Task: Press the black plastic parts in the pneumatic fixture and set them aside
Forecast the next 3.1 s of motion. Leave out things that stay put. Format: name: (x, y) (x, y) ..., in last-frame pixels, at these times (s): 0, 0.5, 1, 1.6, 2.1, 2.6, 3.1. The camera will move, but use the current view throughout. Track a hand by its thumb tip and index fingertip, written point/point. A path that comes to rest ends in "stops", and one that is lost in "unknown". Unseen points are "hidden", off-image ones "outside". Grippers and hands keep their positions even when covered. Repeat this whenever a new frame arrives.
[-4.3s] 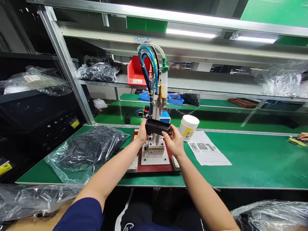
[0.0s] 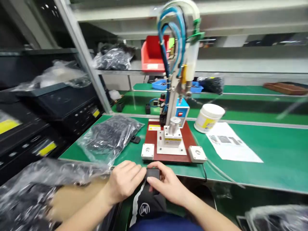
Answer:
black plastic housing: (153, 175) (182, 118) (180, 121) (177, 121) stops
left hand: (143, 178)/(145, 171) (174, 110)/(173, 111) (170, 110)/(174, 114) (152, 111)/(156, 110) (108, 145)/(108, 146) (108, 150)/(106, 154) (165, 127)/(164, 129)
right hand: (150, 178)/(147, 167) (184, 126)/(186, 116) (182, 127)/(184, 118) (191, 139)/(199, 125) (213, 169)/(212, 165) (198, 171)/(198, 166) (200, 170)/(196, 166)

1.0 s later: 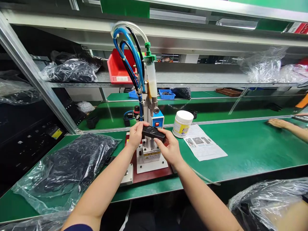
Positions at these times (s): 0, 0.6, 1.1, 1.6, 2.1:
left hand: (142, 123)/(148, 126) (123, 126)/(129, 124) (67, 180)/(67, 182) (68, 187)/(65, 193) (137, 145)/(137, 146)
right hand: (156, 139)/(157, 130) (166, 150)/(171, 134) (190, 176)/(189, 170) (178, 182)/(177, 177) (178, 182)/(175, 179)

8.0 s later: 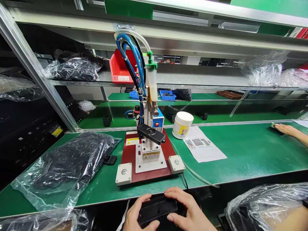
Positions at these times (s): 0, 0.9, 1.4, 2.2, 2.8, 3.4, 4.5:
black plastic housing: (152, 133) (153, 131) (152, 132) (152, 132) (152, 131) (152, 128) (70, 145)
right hand: (170, 218)/(166, 195) (156, 136)/(154, 136) (157, 135)/(156, 135) (154, 138)/(162, 124) (155, 139)/(160, 128) (154, 138)/(159, 126) (144, 183)/(141, 183)

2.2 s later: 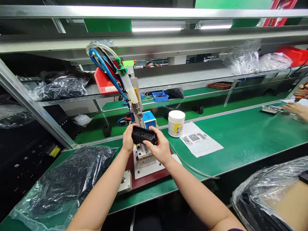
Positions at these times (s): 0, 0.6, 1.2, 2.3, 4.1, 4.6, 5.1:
black plastic housing: (144, 135) (144, 135) (143, 132) (64, 163) (82, 132) (80, 134) (80, 134)
left hand: (131, 127)/(137, 125) (127, 128)/(138, 129) (132, 135)/(137, 129) (52, 164)/(55, 169) (85, 136)/(75, 135) (82, 139)/(81, 139) outside
right hand: (145, 142)/(151, 127) (146, 142)/(151, 131) (145, 141)/(150, 129) (144, 187)/(140, 187) unknown

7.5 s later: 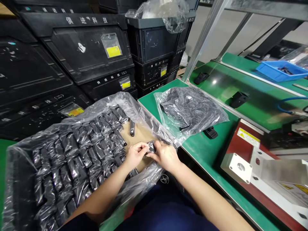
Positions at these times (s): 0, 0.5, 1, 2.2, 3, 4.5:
flat black plastic cover: (132, 128) (131, 126) (139, 139) (148, 141) (150, 138) (150, 138)
flat black plastic cover: hidden hidden hidden (120, 128) (129, 123) (130, 133)
small clear plastic bags: hidden (171, 136) (155, 139) (155, 135) (160, 136) (147, 144)
left hand: (149, 147)/(149, 150) (137, 129)/(132, 124) (135, 140)/(137, 132) (121, 129)/(119, 128) (122, 118)/(124, 119) (135, 124)/(140, 123)
right hand: (147, 153)/(155, 148) (170, 138)/(174, 150) (151, 138)/(150, 135) (156, 128)/(155, 131) (167, 120)/(165, 124) (134, 127)/(137, 124)

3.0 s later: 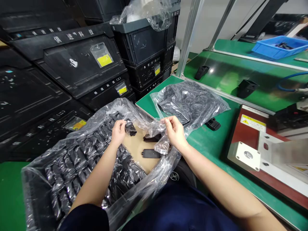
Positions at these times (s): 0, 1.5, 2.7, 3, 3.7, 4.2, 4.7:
flat black plastic cover: (130, 128) (131, 138) (134, 137) stops
flat black plastic cover: hidden hidden (120, 148) (123, 150) (131, 162) (135, 158) (127, 169)
small clear plastic bags: (161, 137) (150, 147) (169, 165) (169, 167) (167, 168) (155, 175) (151, 162)
left hand: (123, 124)/(125, 125) (135, 128)/(140, 126) (116, 138)/(117, 139) (125, 148)/(126, 144) (128, 148)/(127, 151) (136, 155)/(133, 151) (120, 142)/(119, 140)
right hand: (165, 120)/(165, 123) (134, 132)/(137, 128) (156, 148)/(160, 150) (153, 150)/(158, 152) (153, 151)/(157, 153) (134, 168)/(134, 146) (147, 151)/(148, 154)

